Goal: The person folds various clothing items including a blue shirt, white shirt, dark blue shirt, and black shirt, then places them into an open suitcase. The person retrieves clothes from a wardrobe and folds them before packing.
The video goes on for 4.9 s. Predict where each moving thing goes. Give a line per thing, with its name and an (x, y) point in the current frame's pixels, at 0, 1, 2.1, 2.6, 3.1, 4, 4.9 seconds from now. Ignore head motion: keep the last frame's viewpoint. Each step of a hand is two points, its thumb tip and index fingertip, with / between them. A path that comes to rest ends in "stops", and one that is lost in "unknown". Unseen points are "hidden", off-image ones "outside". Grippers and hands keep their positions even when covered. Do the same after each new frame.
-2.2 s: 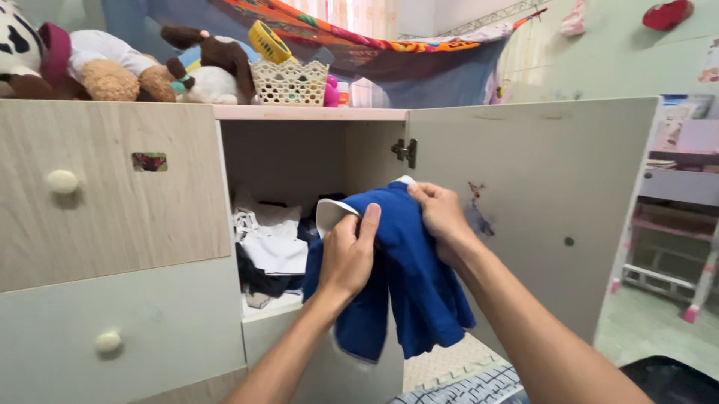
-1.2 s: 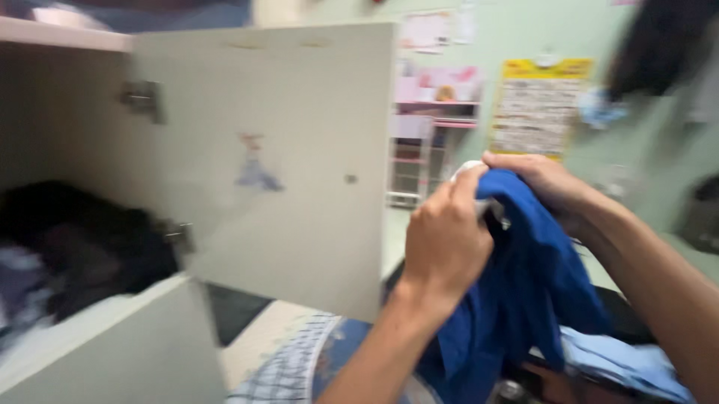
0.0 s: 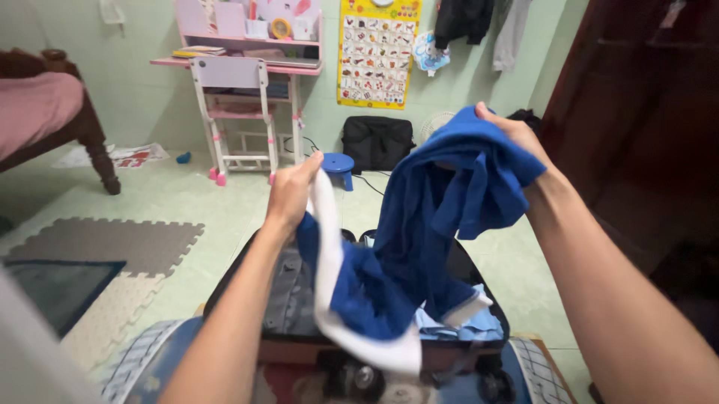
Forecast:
blue polo shirt with white trim: (413, 230) (389, 256) (404, 222) (404, 223) (381, 218) (357, 179) (367, 252)
left hand: (319, 156)/(325, 181) (375, 130)/(382, 158) (357, 179)/(359, 175) (362, 215)/(361, 218) (340, 151)/(352, 155) (239, 98)/(240, 91) (246, 193)/(239, 194)
right hand: (481, 104)/(466, 128) (406, 219)/(406, 209) (449, 204)/(445, 187) (436, 172)/(432, 157) (427, 235)/(424, 236) (504, 89)/(498, 93) (476, 200)/(483, 200)

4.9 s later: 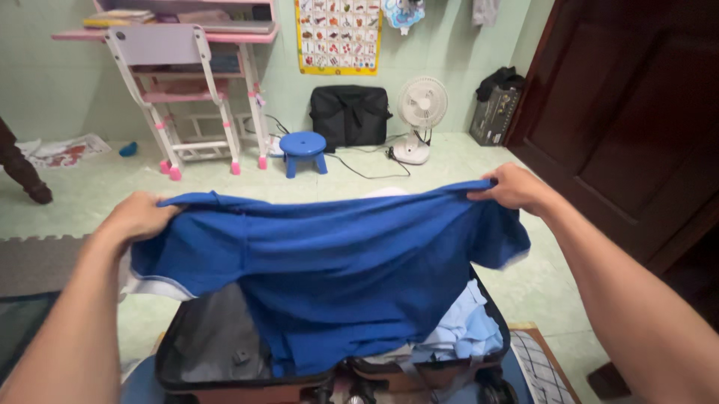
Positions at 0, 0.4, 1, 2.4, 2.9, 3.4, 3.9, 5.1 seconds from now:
blue polo shirt with white trim: (343, 269) (343, 267) (331, 293) (340, 229) (340, 242) (331, 250) (333, 258) (327, 257)
left hand: (184, 207)/(176, 207) (150, 182)/(185, 196) (230, 266)/(258, 268) (197, 166)/(212, 170) (222, 187)/(228, 184) (211, 194)/(222, 193) (208, 203)/(214, 200) (211, 205)/(219, 206)
right hand: (469, 198)/(476, 195) (491, 171)/(478, 184) (461, 230)/(414, 236) (477, 145)/(471, 128) (462, 177)/(461, 148) (460, 171)/(454, 161) (442, 191)/(440, 166) (443, 179)/(441, 172)

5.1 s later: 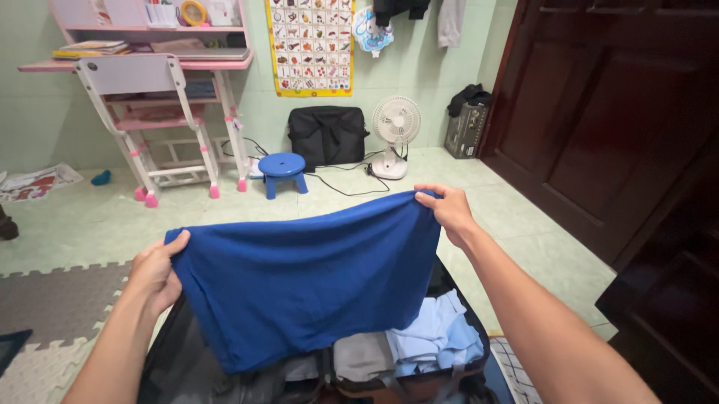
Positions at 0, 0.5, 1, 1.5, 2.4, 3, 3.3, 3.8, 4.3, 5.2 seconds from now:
blue polo shirt with white trim: (306, 281) (306, 284) (311, 282) (309, 284) (306, 264) (322, 284) (324, 267) (301, 263) (306, 241) (334, 293)
left hand: (184, 234)/(193, 234) (185, 239)/(192, 237) (188, 238)/(194, 235) (191, 240)/(196, 237) (158, 217)/(160, 208) (293, 208)/(290, 220) (309, 208)/(308, 199) (268, 179)/(273, 164) (246, 202)/(244, 193) (308, 252)/(291, 215)
right hand: (416, 197)/(414, 190) (413, 196)/(410, 189) (414, 196)/(412, 188) (415, 196)/(412, 186) (430, 211)/(431, 200) (351, 188)/(351, 198) (332, 182)/(312, 191) (348, 247)/(347, 237) (370, 174)/(360, 176) (411, 227)/(367, 241)

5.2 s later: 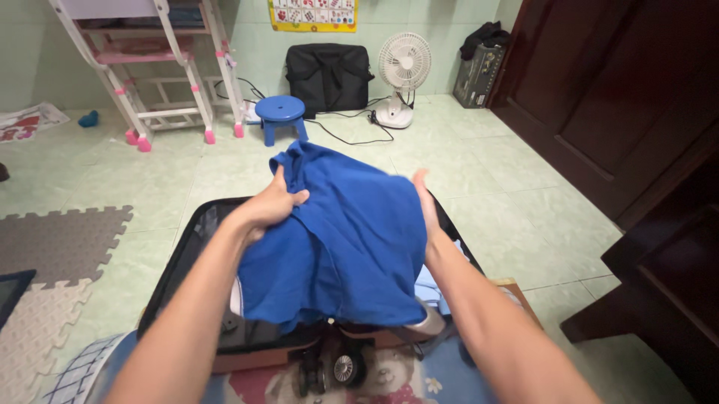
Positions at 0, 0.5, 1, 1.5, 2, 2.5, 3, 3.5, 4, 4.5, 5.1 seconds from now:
blue polo shirt with white trim: (337, 236) (339, 227) (354, 242) (338, 240) (326, 263) (301, 234) (303, 190) (301, 176) (297, 217) (279, 254) (249, 312)
left hand: (310, 193)/(292, 155) (279, 213)/(280, 180) (321, 225)/(335, 224) (306, 194)/(321, 211) (303, 247)/(304, 244) (270, 216)/(267, 201) (274, 178)/(262, 150) (271, 167)/(263, 139) (270, 198)/(266, 170) (251, 241)/(249, 220) (209, 319)/(210, 312)
right hand: (420, 170)/(373, 184) (395, 167)/(364, 178) (381, 160)/(350, 175) (367, 190)/(354, 195) (357, 245)/(355, 206) (339, 205)/(332, 172) (334, 162)/(337, 111) (339, 127)/(341, 93) (332, 191)/(333, 142) (302, 224)/(317, 186) (273, 292)/(278, 272)

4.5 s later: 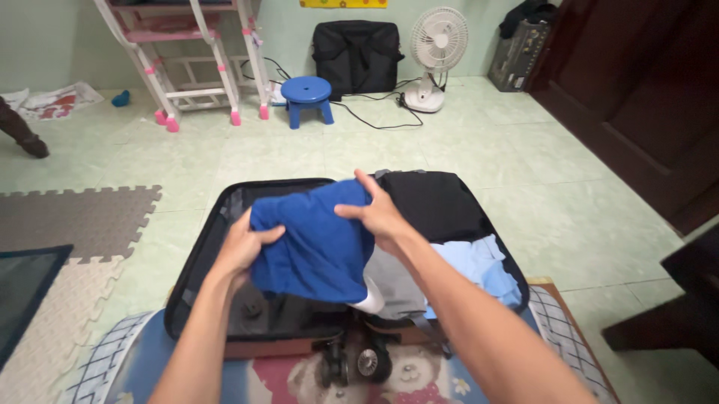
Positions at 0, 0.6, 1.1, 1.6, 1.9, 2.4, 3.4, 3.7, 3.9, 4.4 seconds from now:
blue polo shirt with white trim: (312, 244) (278, 300) (283, 276) (285, 304) (288, 300) (285, 300) (287, 307) (286, 301) stops
left hand: (283, 229)/(282, 207) (238, 304)/(240, 296) (254, 277)/(248, 272) (262, 338)/(267, 297) (266, 334)/(268, 293) (271, 333)/(273, 291) (279, 304)/(268, 295) (277, 301)/(267, 286) (277, 298)/(269, 284) (280, 300)/(263, 282)
right hand: (337, 213)/(353, 174) (303, 281)/(308, 261) (309, 267)/(317, 248) (302, 312)/(317, 292) (302, 302)/(317, 290) (297, 298)/(301, 277) (290, 288)/(304, 269) (291, 288)/(306, 268) (292, 289)/(308, 268) (292, 292)/(314, 273)

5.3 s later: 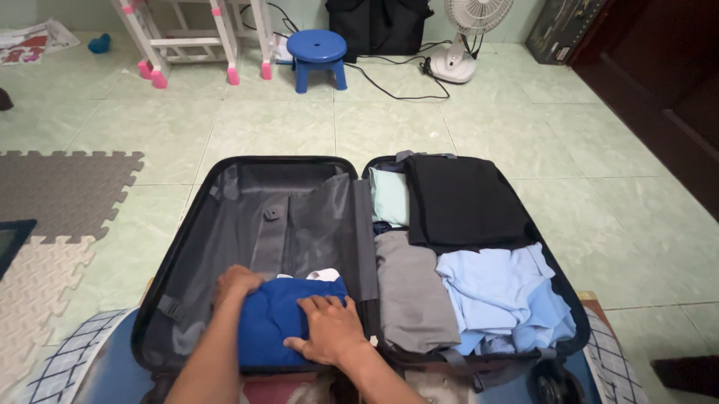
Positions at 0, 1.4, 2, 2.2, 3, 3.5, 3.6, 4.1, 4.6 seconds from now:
gray suitcase divider flap: (312, 230) (331, 220) (332, 185) (363, 174) (416, 241) (412, 248) (410, 248) (413, 246) (403, 246)
left hand: (263, 278)/(246, 277) (278, 321)/(246, 274) (256, 337)/(258, 312) (242, 331)/(249, 304) (258, 306)/(266, 302) (292, 276)/(273, 232) (363, 272)/(355, 239) (439, 334)/(447, 309) (444, 343)/(447, 315)
right hand: (286, 346)/(303, 301) (299, 257)/(312, 257) (348, 177)/(335, 196) (382, 156)/(371, 174) (462, 202)/(454, 201) (461, 243)/(458, 247) (459, 238)/(455, 244) (460, 222)/(476, 219) (422, 230)/(440, 207)

